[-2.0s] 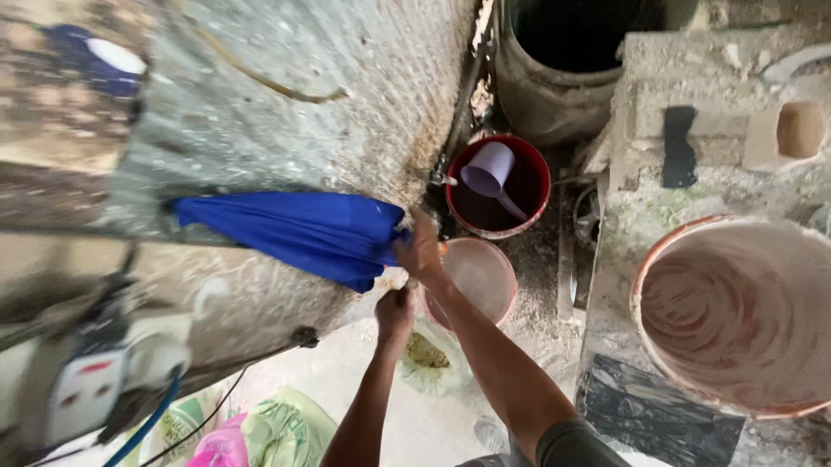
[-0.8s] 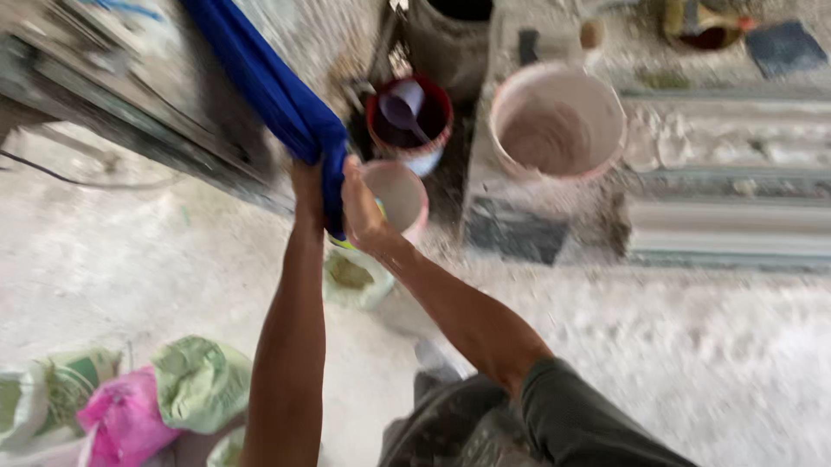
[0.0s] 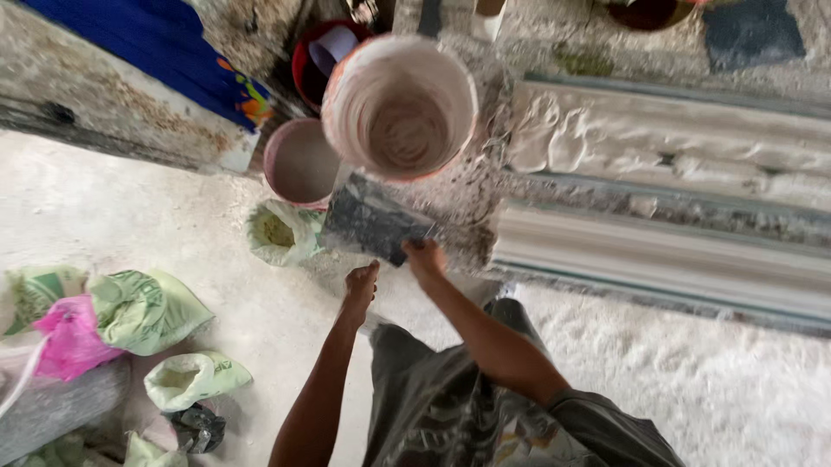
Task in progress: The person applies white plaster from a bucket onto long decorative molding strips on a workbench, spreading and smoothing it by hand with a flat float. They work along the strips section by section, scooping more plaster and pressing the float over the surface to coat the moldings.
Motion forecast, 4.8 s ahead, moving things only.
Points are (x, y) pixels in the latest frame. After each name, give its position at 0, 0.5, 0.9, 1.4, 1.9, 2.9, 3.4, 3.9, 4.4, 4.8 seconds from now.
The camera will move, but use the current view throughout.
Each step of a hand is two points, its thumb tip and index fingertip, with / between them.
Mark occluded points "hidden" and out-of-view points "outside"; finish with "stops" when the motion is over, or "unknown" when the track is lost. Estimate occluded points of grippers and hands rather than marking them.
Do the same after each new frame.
large dark plaster-stained scraper plate: (377, 223) (409, 253) (530, 131) (525, 89) (536, 96) (576, 93) (678, 95) (830, 110) outside outside
left hand: (379, 252)/(371, 276) (412, 265)/(421, 263) (529, 183)/(514, 163) (545, 115)/(509, 96) (552, 122)/(530, 109) (605, 106)/(552, 104) (727, 97)/(656, 102) outside/(790, 119) outside outside
right hand: (399, 235)/(409, 247) (459, 267)/(460, 280) (544, 151)/(544, 106) (550, 103)/(566, 56) (553, 84)/(532, 87) (550, 144)/(542, 107) (633, 142)/(629, 103) (764, 158)/(767, 106) outside outside

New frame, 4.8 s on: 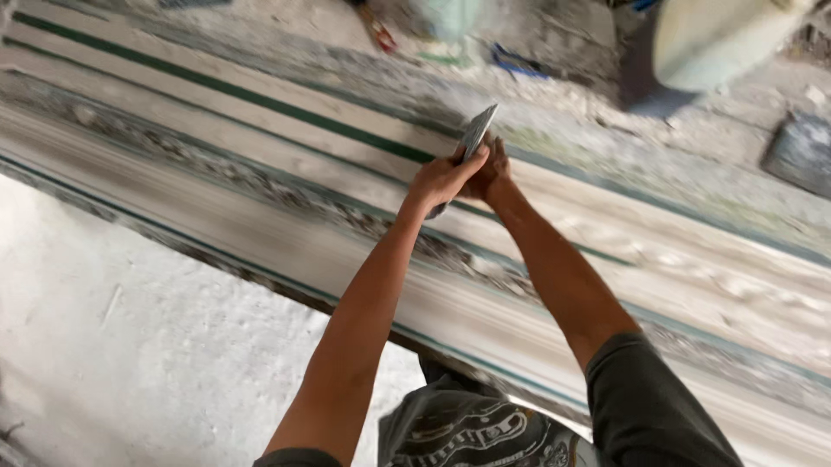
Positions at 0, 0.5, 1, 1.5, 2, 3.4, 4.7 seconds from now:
large dark plaster-stained scraper plate: (470, 145) (616, 190) (776, 253) outside outside (344, 321) (47, 135)
left hand: (486, 151)/(472, 161) (660, 210)/(612, 204) outside/(771, 267) outside outside (320, 333)/(336, 341) (3, 135)/(49, 143)
right hand: (446, 186)/(457, 140) (577, 234)/(583, 190) (716, 293)/(725, 243) (789, 329)/(815, 290) (821, 346)/outside (442, 230)/(486, 168) (159, 131)/(190, 77)

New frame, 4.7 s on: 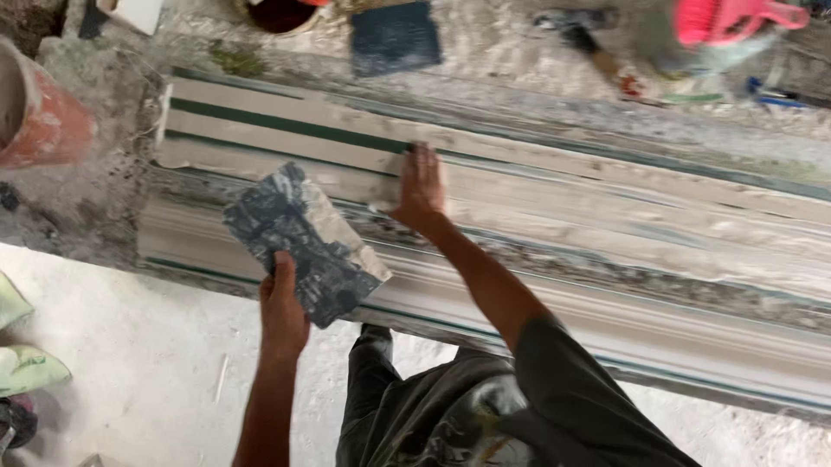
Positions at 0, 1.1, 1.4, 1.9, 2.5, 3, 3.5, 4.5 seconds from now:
large dark plaster-stained scraper plate: (306, 244) (114, 221) (91, 226) (107, 188) (100, 182) (130, 152) (41, 45) outside
left hand: (279, 256)/(299, 250) (88, 246)/(118, 237) (82, 249)/(96, 247) (100, 200)/(108, 223) (92, 196)/(103, 218) (108, 158)/(123, 177) (54, 86)/(77, 99) outside/(8, 37)
right hand: (374, 209)/(405, 145) (228, 158)/(232, 126) (203, 107)/(222, 105) (216, 186)/(234, 157) (207, 90)/(207, 65) (174, 48)/(185, 76) (236, 71)/(250, 122) (114, 19)/(119, 58)

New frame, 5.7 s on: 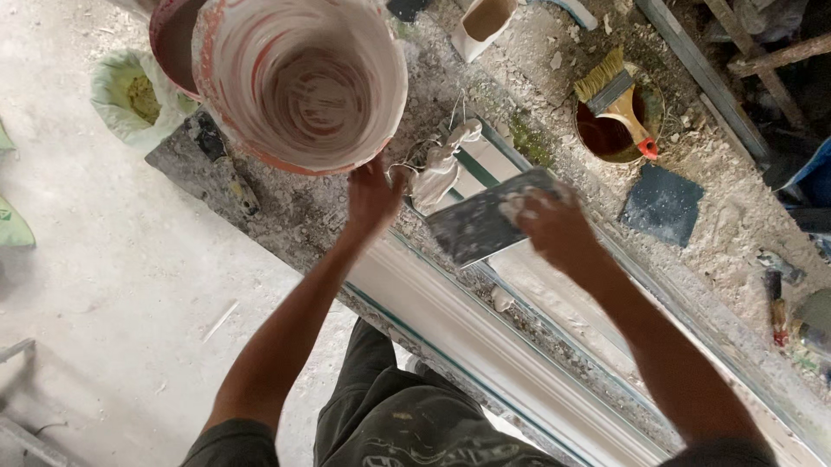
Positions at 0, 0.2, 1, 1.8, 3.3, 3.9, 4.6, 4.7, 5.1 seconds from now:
large dark plaster-stained scraper plate: (491, 218) (451, 207) (442, 198) (437, 193) (470, 194) (466, 186) (446, 164) (448, 169) (456, 173)
left hand: (408, 163)/(376, 132) (417, 157)/(384, 144) (410, 149)/(401, 150) (403, 154)/(397, 148) (490, 124)/(486, 114) (432, 116)/(432, 107) (430, 114)/(431, 110) (430, 122)/(430, 115) (434, 108)/(433, 99)
right hand: (525, 218)/(502, 205) (483, 212)/(461, 199) (476, 202)/(454, 189) (476, 202)/(449, 181) (509, 207)/(496, 195) (501, 186)/(483, 176) (487, 165)/(459, 152) (484, 169)/(457, 155) (499, 183)/(476, 166)

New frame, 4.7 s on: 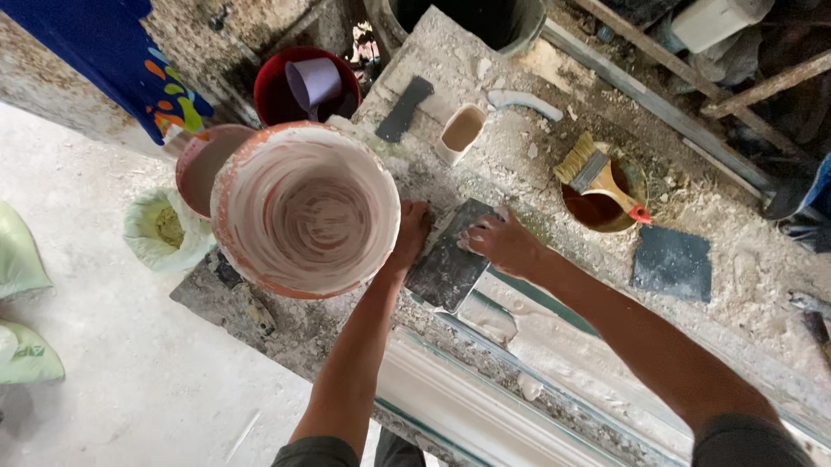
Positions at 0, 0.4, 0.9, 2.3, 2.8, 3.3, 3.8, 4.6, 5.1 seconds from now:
large dark plaster-stained scraper plate: (452, 256) (461, 260) (484, 237) (747, 407) (555, 328) (424, 302) (428, 241) (562, 324) (410, 257)
left hand: (428, 216)/(427, 211) (430, 206)/(427, 198) (488, 273)/(470, 228) (714, 418)/(708, 390) (523, 335)/(516, 333) (399, 299)/(386, 319) (401, 246)/(401, 241) (522, 317)/(514, 313) (389, 284)/(375, 289)
right hand: (487, 250)/(458, 242) (503, 263)/(478, 250) (486, 238)/(503, 201) (686, 428)/(729, 393) (549, 336)/(566, 315) (501, 221)/(486, 207) (534, 286)/(498, 293) (680, 267)/(616, 198) (492, 291)/(489, 284)

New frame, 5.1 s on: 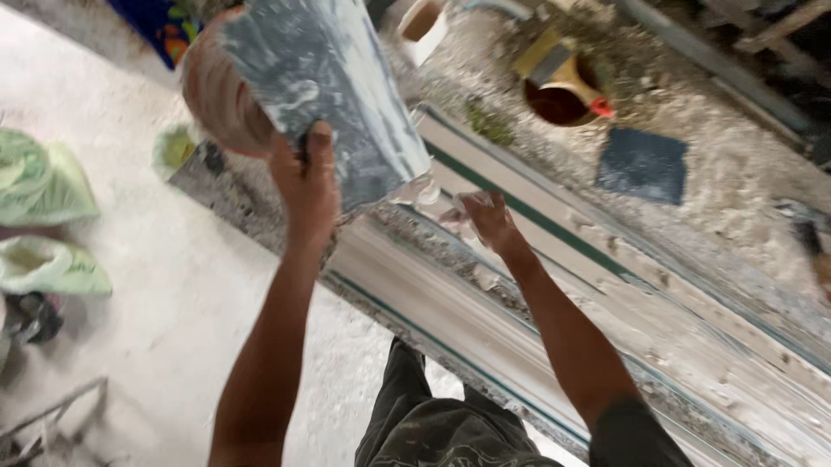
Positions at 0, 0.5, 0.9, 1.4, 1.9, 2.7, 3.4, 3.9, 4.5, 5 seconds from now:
large dark plaster-stained scraper plate: (331, 97) (229, 249) (250, 203) (260, 197) stops
small blue-gray scraper plate: (643, 165) (643, 165) (643, 165) (635, 175) (626, 176) (629, 182) (531, 187) (442, 192) (415, 158) (429, 167)
left hand: (320, 133)/(314, 145) (214, 251)/(205, 254) (242, 201)/(221, 206) (416, 281)/(397, 254) (565, 275)/(575, 244) (535, 273)/(543, 245) (553, 234)/(561, 190) (447, 232)/(438, 201) (445, 182)/(417, 156) (452, 202)/(432, 171)
right hand: (459, 192)/(459, 189) (513, 186)/(512, 199) (543, 230)/(542, 234) (606, 200)/(644, 165) (605, 192)/(625, 129) (608, 177)/(634, 134) (585, 170)/(575, 155) (473, 202)/(464, 195) (407, 203)/(409, 163) (398, 189)/(405, 169)

